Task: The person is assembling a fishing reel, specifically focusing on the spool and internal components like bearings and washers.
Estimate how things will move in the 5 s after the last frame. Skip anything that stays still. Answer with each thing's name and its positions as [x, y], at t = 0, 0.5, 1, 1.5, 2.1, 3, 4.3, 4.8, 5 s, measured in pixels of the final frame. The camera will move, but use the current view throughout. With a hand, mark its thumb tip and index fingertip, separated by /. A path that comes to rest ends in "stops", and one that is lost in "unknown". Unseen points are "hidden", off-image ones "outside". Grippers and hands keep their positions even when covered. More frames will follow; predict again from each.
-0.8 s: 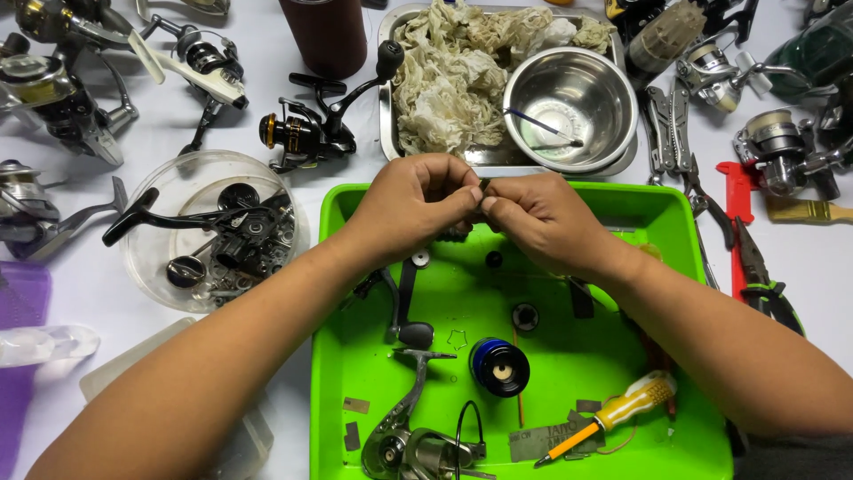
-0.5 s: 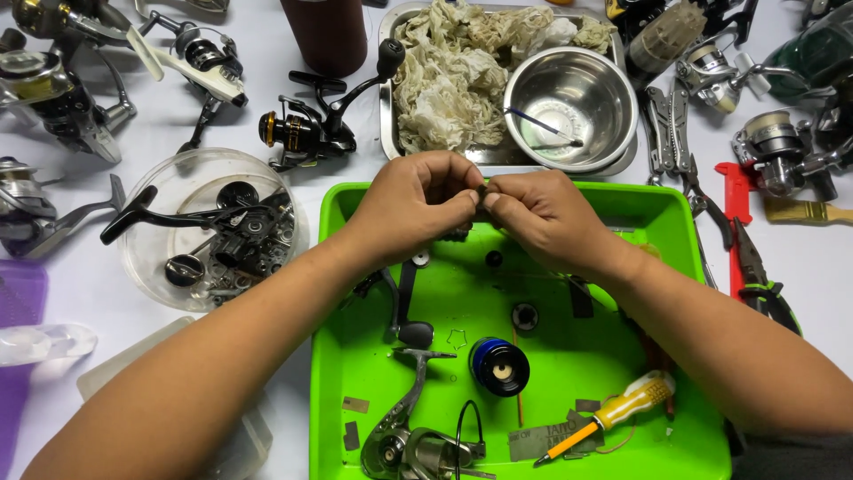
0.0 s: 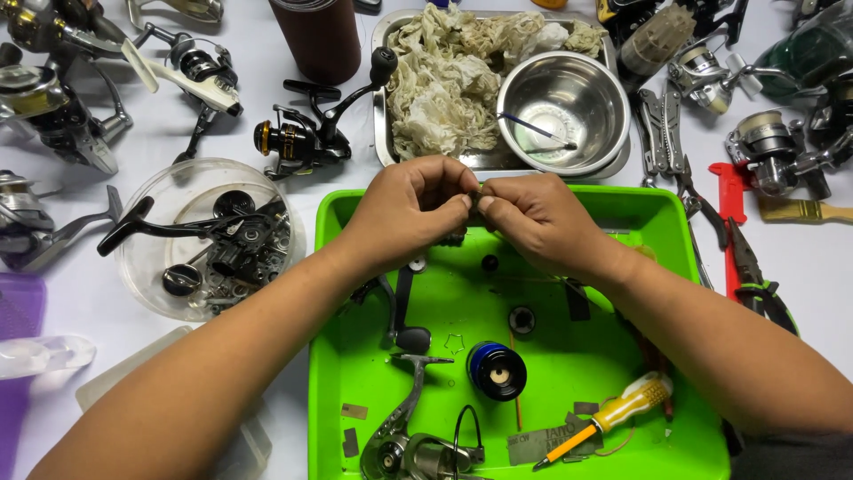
small silver metal washer: [475, 199] [475, 192] [475, 189] [477, 186] [477, 178] [480, 168] hidden [479, 175] [478, 178]
left hand: [469, 205]/[479, 195] [470, 198]/[480, 190] [471, 196]/[480, 181] [470, 188]/[481, 180] [465, 184]/[477, 169] [466, 169]/[470, 158] [472, 177]/[482, 169] [474, 175]/[475, 176] [475, 177]/[478, 179]
right hand: [483, 191]/[500, 227] [480, 194]/[489, 226] [484, 192]/[489, 223] [478, 190]/[492, 228] [488, 182]/[487, 193] [498, 166]/[493, 179] [485, 189]/[481, 203] [481, 195]/[480, 211] [481, 198]/[482, 215]

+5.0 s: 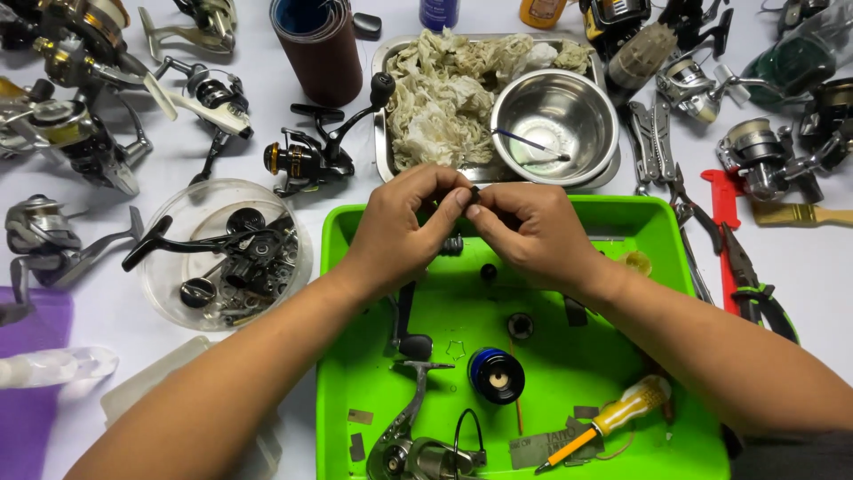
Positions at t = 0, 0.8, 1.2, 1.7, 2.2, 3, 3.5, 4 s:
small silver metal washer: [473, 191] hidden hidden [458, 300] stops
left hand: [467, 190]/[470, 192] [472, 195]/[479, 191] [456, 182]/[465, 156] [420, 158]/[431, 119] [413, 152]/[413, 151] [402, 139]/[406, 140] [425, 132]/[421, 131] [339, 292]/[372, 269]
right hand: [475, 209]/[477, 226] [485, 203]/[483, 219] [474, 246]/[493, 262] [490, 140]/[493, 134] [453, 137]/[460, 142] [446, 133]/[458, 131] [450, 140]/[460, 144] [518, 414]/[574, 411]

